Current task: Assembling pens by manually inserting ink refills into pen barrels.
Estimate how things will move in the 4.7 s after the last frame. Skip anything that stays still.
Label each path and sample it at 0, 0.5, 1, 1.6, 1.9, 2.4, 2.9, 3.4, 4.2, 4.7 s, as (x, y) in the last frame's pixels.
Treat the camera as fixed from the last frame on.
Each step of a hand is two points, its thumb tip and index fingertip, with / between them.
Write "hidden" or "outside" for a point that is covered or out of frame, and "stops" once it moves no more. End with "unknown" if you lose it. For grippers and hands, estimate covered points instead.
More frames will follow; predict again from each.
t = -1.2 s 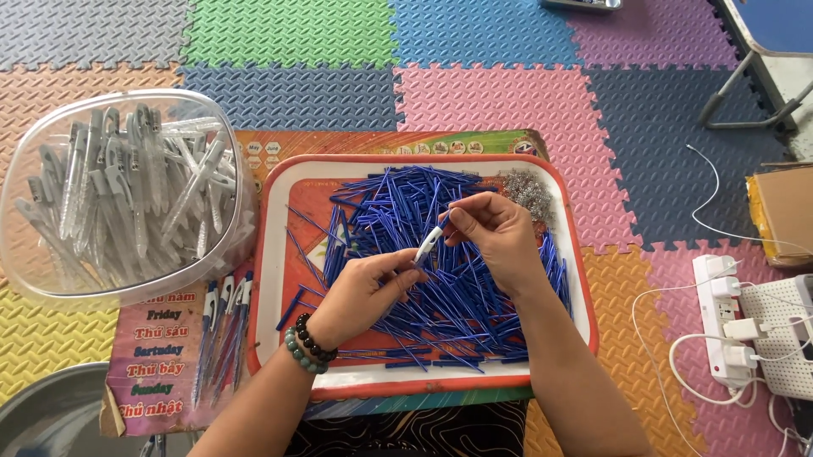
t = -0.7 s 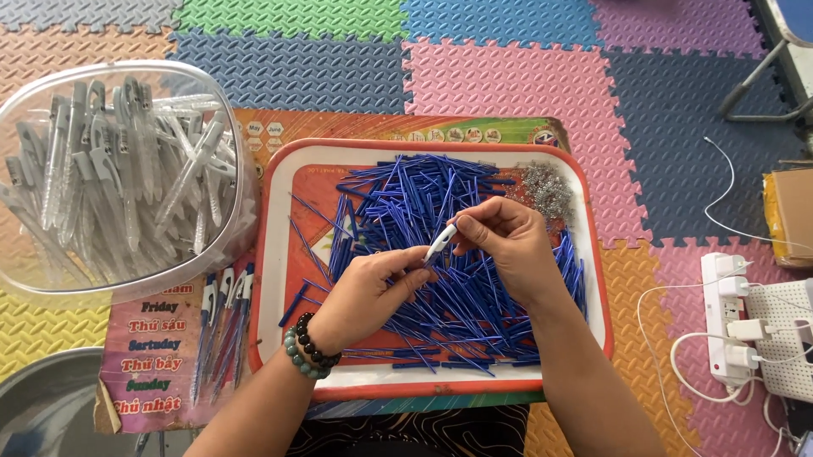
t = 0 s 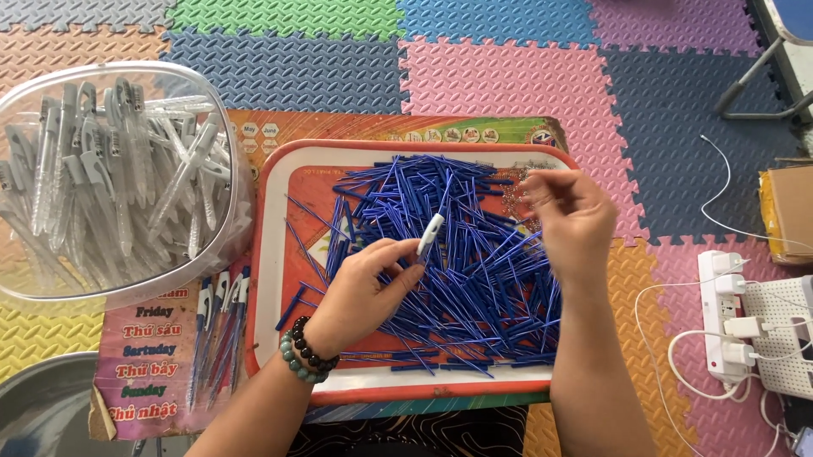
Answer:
clear pen with white clip and blue refill: (427, 241) (400, 235) (198, 317) hidden hidden hidden hidden hidden hidden hidden
clear pen barrel with grey clip: hidden hidden hidden hidden hidden (431, 224) (451, 243) (441, 243) (433, 241) (439, 246)
small metal spring: hidden hidden hidden hidden hidden (485, 202) (468, 217) hidden hidden hidden
left hand: (419, 270)/(425, 240) (390, 266)/(392, 227) (213, 344)/(201, 315) (167, 191)/(158, 171) (174, 195)/(179, 174) (417, 260)/(428, 215) (433, 276)/(448, 235) (423, 275)/(438, 233) (415, 272)/(430, 233) (418, 278)/(437, 238)
right hand: (527, 179)/(528, 180) (514, 210)/(511, 202) (514, 206)/(516, 192) (511, 199)/(509, 192) (508, 203)/(504, 196) (485, 203)/(494, 195) (469, 212)/(482, 203) (468, 214)/(461, 216) (562, 170)/(557, 168) (548, 174)/(542, 172)

